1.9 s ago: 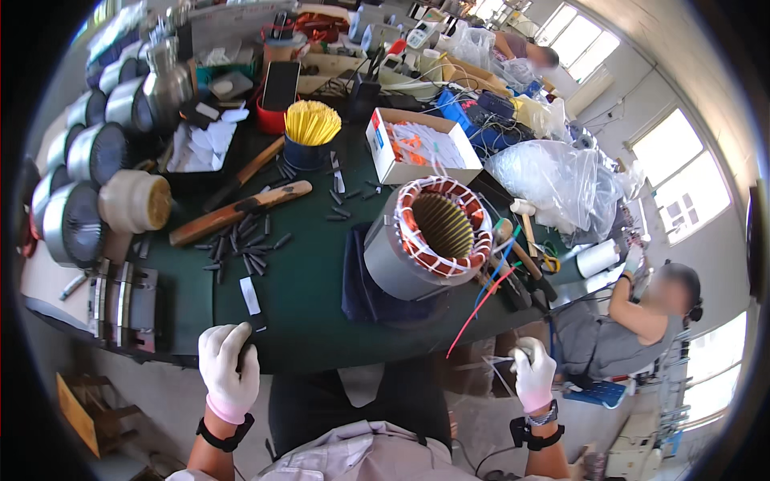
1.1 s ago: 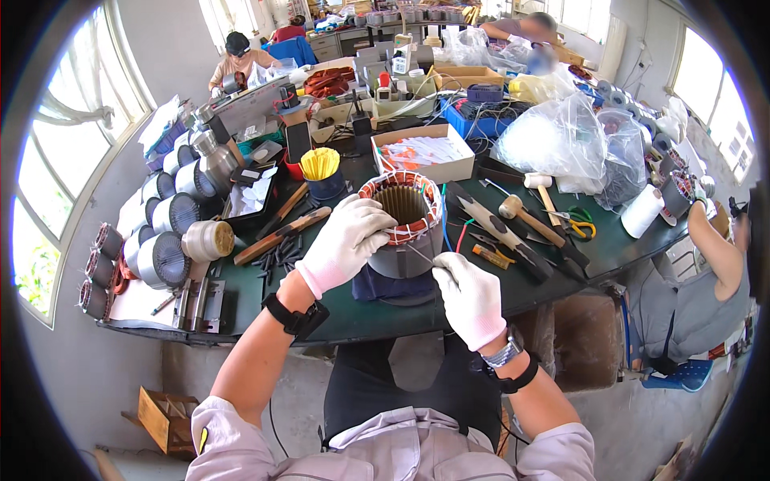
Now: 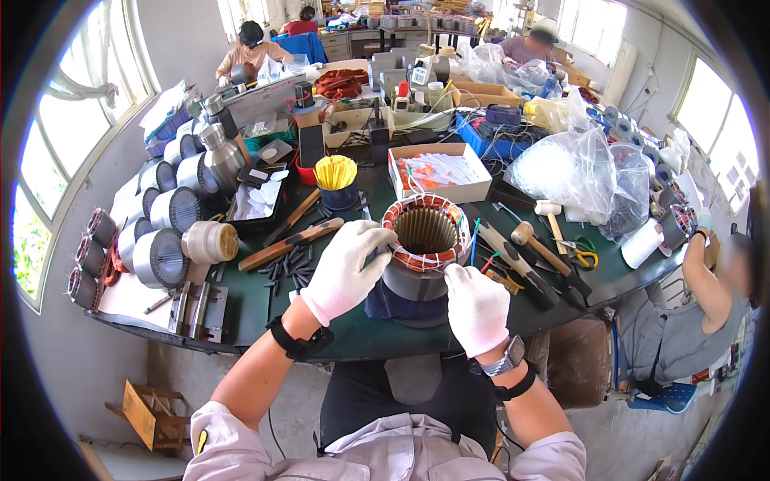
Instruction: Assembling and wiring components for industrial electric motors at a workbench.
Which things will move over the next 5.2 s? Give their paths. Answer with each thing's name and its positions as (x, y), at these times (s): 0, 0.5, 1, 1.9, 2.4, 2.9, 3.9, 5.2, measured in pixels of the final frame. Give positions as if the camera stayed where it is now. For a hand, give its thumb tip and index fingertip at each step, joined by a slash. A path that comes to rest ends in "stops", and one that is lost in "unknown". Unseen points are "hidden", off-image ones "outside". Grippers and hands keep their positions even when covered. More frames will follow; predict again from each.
white binding cord: hidden hidden hidden (429, 274) (430, 285) (430, 283) (379, 301) (403, 309)
thin metal lacing needle: (427, 271) (431, 271) (417, 272) (412, 265) (397, 280) (383, 296) (588, 378) hidden
left hand: (384, 257)/(390, 238) (389, 265)/(390, 244) (399, 271)/(398, 257) (397, 267)/(393, 254) (344, 273)/(339, 264) (379, 308)/(368, 309) (333, 340)/(339, 339) (390, 354)/(394, 351)
right hand: (456, 279)/(453, 276) (453, 279)/(451, 268) (433, 283)/(437, 273) (429, 284)/(438, 260) (422, 325)/(426, 305) (421, 335)/(421, 309) (579, 386)/(574, 386) (432, 340)/(440, 310)

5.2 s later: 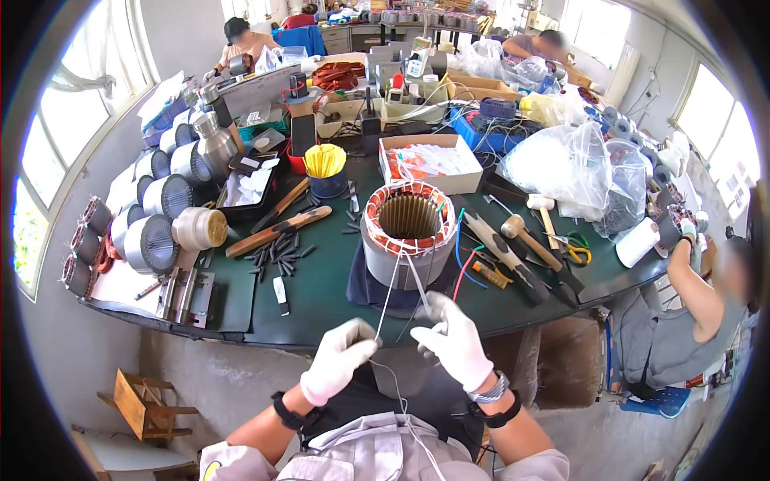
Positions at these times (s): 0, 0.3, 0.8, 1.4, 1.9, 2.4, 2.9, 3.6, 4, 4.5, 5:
white binding cord: (387, 298) (412, 297) (405, 289) (408, 290) (408, 300) (414, 281) (391, 284) (402, 285) (402, 284) (405, 291) (395, 300)
left hand: (372, 344)/(377, 341) (368, 316)/(374, 305) (400, 305)/(408, 314) (403, 315)/(407, 324) (399, 350)/(400, 353) (410, 315)/(423, 330) (369, 312)/(374, 316) (387, 318)/(401, 323) (388, 335)/(391, 323) (395, 341)/(398, 331) (389, 346)/(392, 348)
right hand: (416, 331)/(426, 301) (416, 357)/(416, 352) (386, 395)/(379, 367) (397, 384)/(386, 377) (404, 372)/(395, 365) (394, 386)/(386, 382) (427, 348)/(416, 339) (414, 357)/(404, 353) (395, 341)/(396, 321) (410, 330)/(404, 336) (396, 368)/(401, 362)

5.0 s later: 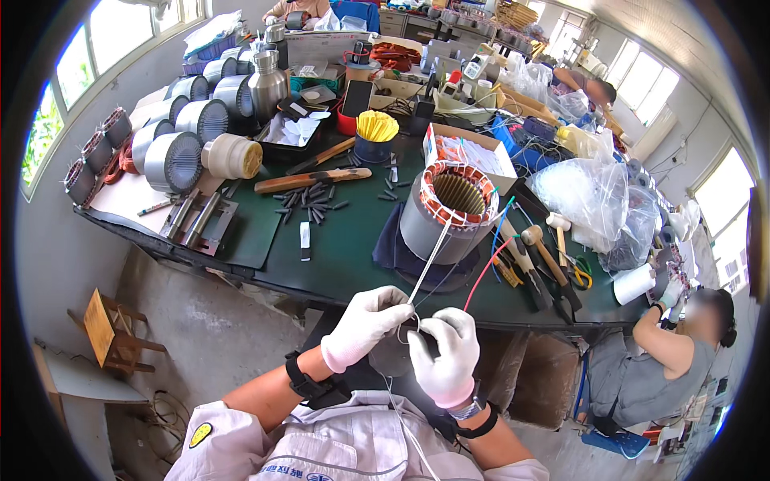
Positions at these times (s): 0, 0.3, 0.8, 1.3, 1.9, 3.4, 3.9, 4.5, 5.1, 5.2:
white binding cord: (428, 265) (426, 283) (423, 325) (442, 300) (454, 318) (436, 268) (447, 277) (398, 238) (422, 271) (422, 271)
left hand: (410, 308)/(411, 312) (403, 337)/(405, 340) (403, 395)/(399, 401) (388, 422)/(387, 410) (440, 232)/(452, 216) (449, 240)/(450, 219) (440, 234)/(445, 209) (377, 279)/(376, 268) (282, 210)/(279, 207) (285, 216)/(280, 213)
right hand: (414, 331)/(423, 324) (406, 350)/(413, 350) (397, 419)/(403, 422) (428, 379)/(409, 368) (464, 443)/(468, 441) (424, 312)/(434, 292) (487, 256)/(496, 253) (495, 258)/(502, 251) (477, 295)/(486, 280) (473, 283)/(482, 267)

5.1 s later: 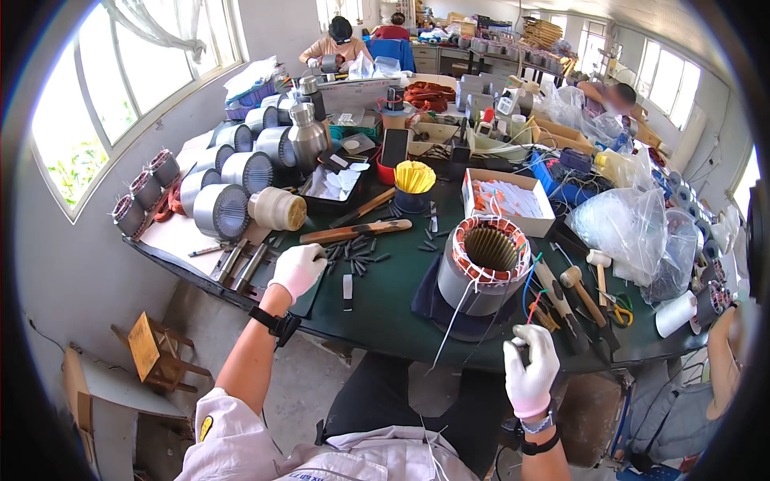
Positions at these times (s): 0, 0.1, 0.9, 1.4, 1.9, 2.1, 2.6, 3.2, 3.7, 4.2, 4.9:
black insulating sleeve: hidden hidden (365, 231) (428, 245) (507, 249) (504, 251) (497, 257) (493, 252) (486, 265) (478, 277) (471, 278)
left hand: (324, 261)/(321, 257) (327, 266)/(322, 262) (366, 241)/(361, 235) (428, 256)/(434, 240) (496, 242)/(506, 235) (497, 253)/(502, 249) (486, 258)/(486, 246) (486, 256)/(495, 248) (494, 274)/(496, 266) (477, 287)/(489, 278) (480, 283)/(491, 278)
right hand: (505, 345)/(515, 330) (502, 334)/(510, 319) (499, 329)/(505, 315) (502, 286)/(518, 270) (510, 275)/(517, 267) (508, 277)/(515, 269) (514, 271)/(516, 269) (514, 273)/(514, 267) (513, 282)/(513, 273) (516, 291)/(511, 276) (538, 258)/(537, 257)

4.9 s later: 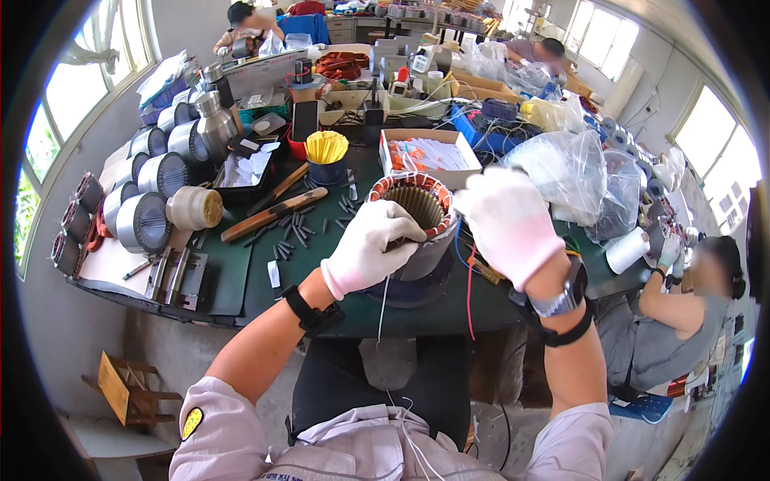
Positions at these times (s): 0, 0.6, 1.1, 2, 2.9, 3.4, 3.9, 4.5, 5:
black insulating sleeve: (398, 243) (404, 239) (438, 242) hidden (350, 235) (402, 241) (409, 245) (413, 245) (418, 247)
left hand: (409, 247)/(420, 240) (407, 243)/(417, 230) (430, 250)/(437, 233) (427, 262)/(419, 247) (344, 238)/(349, 226) (394, 248)/(398, 236) (402, 250)/(403, 229) (393, 239)/(403, 230) (402, 247)/(416, 238)
right hand: (468, 211)/(467, 210) (470, 233)/(485, 231) (450, 246)/(450, 237) (445, 247)/(445, 239) stops

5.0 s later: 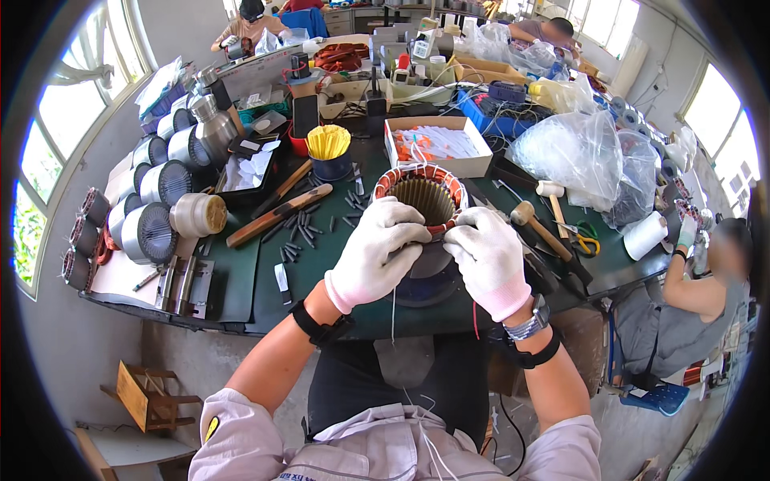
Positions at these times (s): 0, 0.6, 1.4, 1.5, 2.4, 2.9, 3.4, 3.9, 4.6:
black insulating sleeve: (427, 244) (435, 239) (436, 237) (438, 237) (462, 232) (461, 232) (459, 217) (458, 210) hidden
left hand: (410, 244)/(425, 235) (418, 258)/(431, 243) (413, 248)/(425, 236) (413, 247)/(425, 235) (451, 236)/(452, 229) (452, 239)/(451, 230) (454, 221)/(450, 212) (454, 220)/(453, 207) (439, 255)/(439, 242)
right hand: (451, 245)/(454, 239) (447, 243)/(457, 234) (485, 262)/(497, 266) (483, 268)/(496, 271) (501, 242)/(501, 237) (492, 249)/(486, 241) (500, 262)/(504, 250) (483, 246)/(487, 242) (457, 251)/(458, 243)

